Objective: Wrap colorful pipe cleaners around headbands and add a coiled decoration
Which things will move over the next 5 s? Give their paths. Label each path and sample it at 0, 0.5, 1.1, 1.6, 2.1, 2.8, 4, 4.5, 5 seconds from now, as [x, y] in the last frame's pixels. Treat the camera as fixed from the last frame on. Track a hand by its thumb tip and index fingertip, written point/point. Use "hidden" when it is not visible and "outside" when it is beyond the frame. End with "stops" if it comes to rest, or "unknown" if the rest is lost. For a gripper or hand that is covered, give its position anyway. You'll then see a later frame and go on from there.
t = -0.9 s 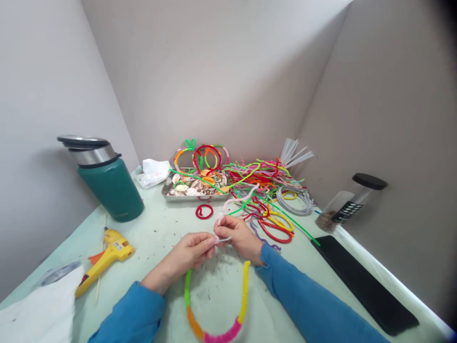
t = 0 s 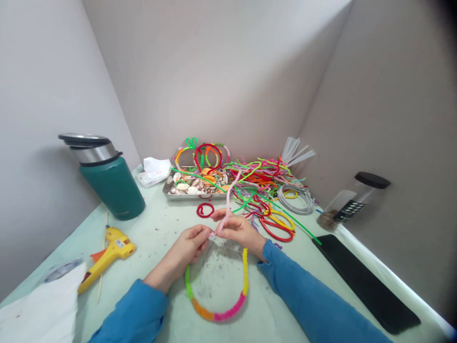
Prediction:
multicolored fuzzy headband: [210, 316] [207, 312] [206, 299] [205, 298] [200, 332] [198, 336] [198, 332] stops
light pink pipe cleaner: [228, 198] [218, 205] [236, 239] [239, 219] [236, 217] [236, 217] [234, 216] [234, 217] [237, 218]
left hand: [215, 228]/[210, 238] [217, 227]/[210, 235] [208, 225]/[206, 234] [207, 225]/[204, 235] [221, 242]/[216, 253] [222, 242]/[219, 249] [222, 240]/[215, 251] [220, 244]/[220, 252] [220, 244]/[215, 247]
right hand: [217, 234]/[216, 236] [218, 236]/[214, 230] [222, 236]/[214, 236] [219, 221]/[216, 226] [220, 219]/[218, 223] [220, 221]/[218, 221] [217, 223]/[217, 229] stops

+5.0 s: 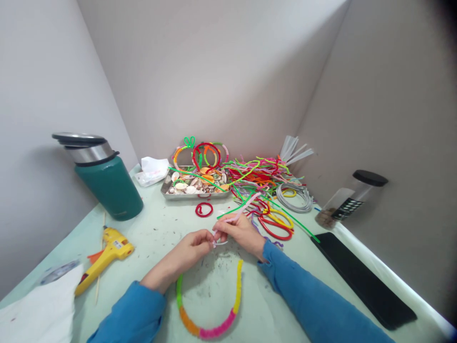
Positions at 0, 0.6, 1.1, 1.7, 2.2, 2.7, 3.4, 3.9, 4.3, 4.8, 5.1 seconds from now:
multicolored fuzzy headband: [196, 332] [202, 318] [201, 312] [202, 309] [189, 337] [197, 336] [208, 314] [202, 328] [199, 335] [206, 312] [205, 305]
light pink pipe cleaner: [236, 217] [242, 245] [242, 245] [237, 222] [234, 225] [234, 220] [235, 221] [233, 220] [234, 225] [227, 222] [221, 213]
left hand: [219, 244]/[214, 246] [217, 235]/[210, 240] [215, 233]/[209, 240] [214, 229]/[207, 238] [222, 244]/[219, 256] [220, 239]/[214, 247] [209, 229]/[208, 236] [217, 237]/[208, 243] [220, 241]/[217, 244] [213, 229]/[205, 238] [210, 227]/[203, 234]
right hand: [215, 225]/[214, 231] [210, 246]/[209, 246] [212, 246]/[209, 244] [218, 225]/[219, 230] [214, 229]/[215, 232] [218, 226]/[219, 231] [218, 235]/[218, 234] [216, 232]/[217, 233] [214, 233]/[215, 235] [209, 248]/[209, 243] [214, 235]/[214, 237]

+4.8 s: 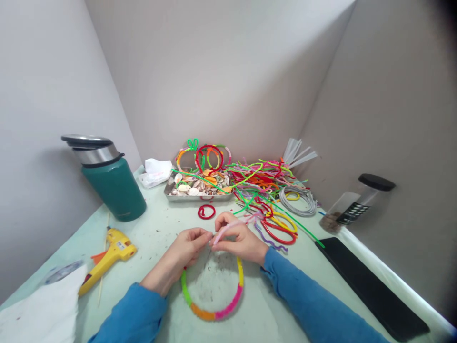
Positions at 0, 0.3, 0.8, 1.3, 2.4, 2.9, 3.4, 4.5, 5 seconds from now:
multicolored fuzzy headband: [208, 316] [208, 309] [206, 311] [201, 333] [203, 329] [208, 313] [206, 306] [199, 342] [212, 316]
light pink pipe cleaner: [230, 225] [224, 216] [217, 213] [221, 212] [228, 219] [224, 224] [222, 242] [222, 229] [215, 212]
left hand: [215, 232]/[208, 241] [213, 229]/[206, 236] [214, 233]/[210, 238] [221, 241]/[218, 251] [224, 240]/[216, 245] [215, 232]/[208, 238] [214, 228]/[207, 235] [223, 246]/[223, 247] [213, 232]/[208, 239]
right hand: [212, 251]/[212, 246] [217, 238]/[217, 240] [221, 226]/[221, 232] [221, 223]/[220, 229] [220, 228]/[215, 232] [217, 240]/[215, 244] [216, 241]/[212, 241] [218, 226]/[217, 229] [219, 223]/[218, 233]

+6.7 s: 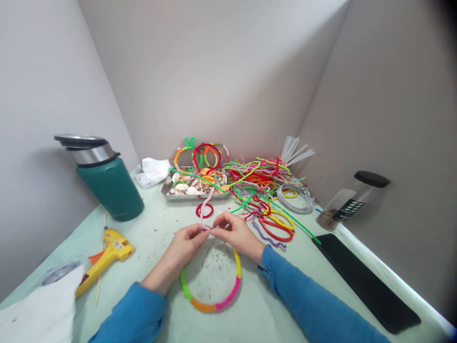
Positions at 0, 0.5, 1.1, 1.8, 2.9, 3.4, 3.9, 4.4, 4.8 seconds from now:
multicolored fuzzy headband: [208, 309] [205, 310] [205, 303] [204, 307] [200, 318] [205, 307] [203, 308] [196, 325] [203, 317]
light pink pipe cleaner: [202, 212] [209, 223] [220, 237] [222, 228] [220, 227] [217, 235] [221, 229] [219, 229] [218, 233]
left hand: [215, 230]/[213, 233] [212, 235]/[215, 237] [210, 229]/[208, 232] [213, 233]/[210, 236] [212, 235]/[212, 248] [209, 232]/[209, 234] [208, 230]/[207, 237] [215, 241]/[216, 248] [212, 236]/[214, 241]
right hand: [212, 232]/[214, 227] [208, 238]/[206, 227] [211, 246]/[211, 253] [215, 242]/[215, 248] [214, 233]/[213, 237] [216, 242]/[216, 250] [215, 236]/[215, 239] [216, 226]/[213, 229] [211, 242]/[207, 243]

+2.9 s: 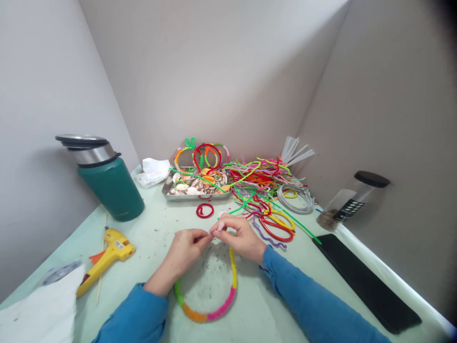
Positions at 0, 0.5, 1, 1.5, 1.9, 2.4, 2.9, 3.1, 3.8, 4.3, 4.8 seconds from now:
multicolored fuzzy headband: [201, 318] [205, 307] [204, 308] [197, 324] [203, 317] [204, 312] [200, 323] [194, 336] [211, 305] [210, 310] [201, 341]
light pink pipe cleaner: [221, 227] [217, 235] [221, 229] [220, 230] [218, 233] [216, 233] [218, 231] [218, 234] [211, 234] [214, 236] [217, 240]
left hand: [212, 235]/[212, 248] [209, 232]/[210, 234] [209, 230]/[208, 237] [216, 241]/[216, 248] [213, 236]/[215, 241] [213, 232]/[212, 235] [216, 237]/[214, 244] [219, 245]/[216, 253] [207, 225]/[205, 235] [215, 231]/[211, 240] [220, 245]/[217, 254]
right hand: [215, 233]/[214, 237] [217, 242]/[217, 250] [215, 236]/[216, 239] [216, 226]/[214, 229] [212, 242]/[208, 243] [217, 238]/[216, 246] [216, 231]/[217, 234] [215, 232]/[217, 234] [216, 233]/[214, 233] stops

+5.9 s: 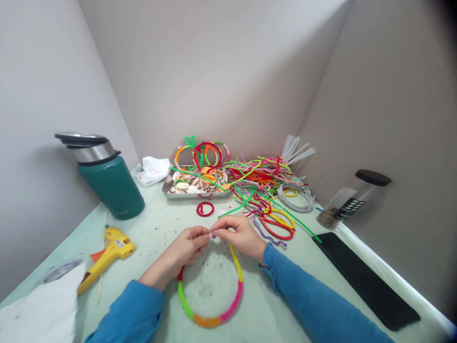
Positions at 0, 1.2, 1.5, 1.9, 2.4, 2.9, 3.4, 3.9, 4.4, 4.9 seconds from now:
multicolored fuzzy headband: [209, 323] [209, 319] [208, 321] [205, 325] [188, 338] [204, 330] [202, 326] [194, 339] [201, 333] [200, 328]
light pink pipe cleaner: [213, 235] [212, 234] [212, 234] [214, 237] [220, 246] [217, 238] [217, 236] [219, 241] [215, 239] [215, 239]
left hand: [217, 234]/[211, 238] [215, 232]/[208, 237] [215, 234]/[212, 240] [216, 232]/[212, 242] [222, 246]/[219, 254] [220, 232]/[210, 244] [219, 235]/[214, 243] [223, 243]/[218, 255] [220, 236]/[214, 243] [216, 233]/[211, 242]
right hand: [214, 233]/[212, 233] [215, 234]/[212, 231] [219, 224]/[217, 221] [222, 232]/[213, 234] [217, 230]/[213, 227] [221, 239]/[218, 235] [219, 232]/[216, 230] [214, 234]/[216, 238] [218, 240]/[221, 243] [218, 240]/[219, 241]

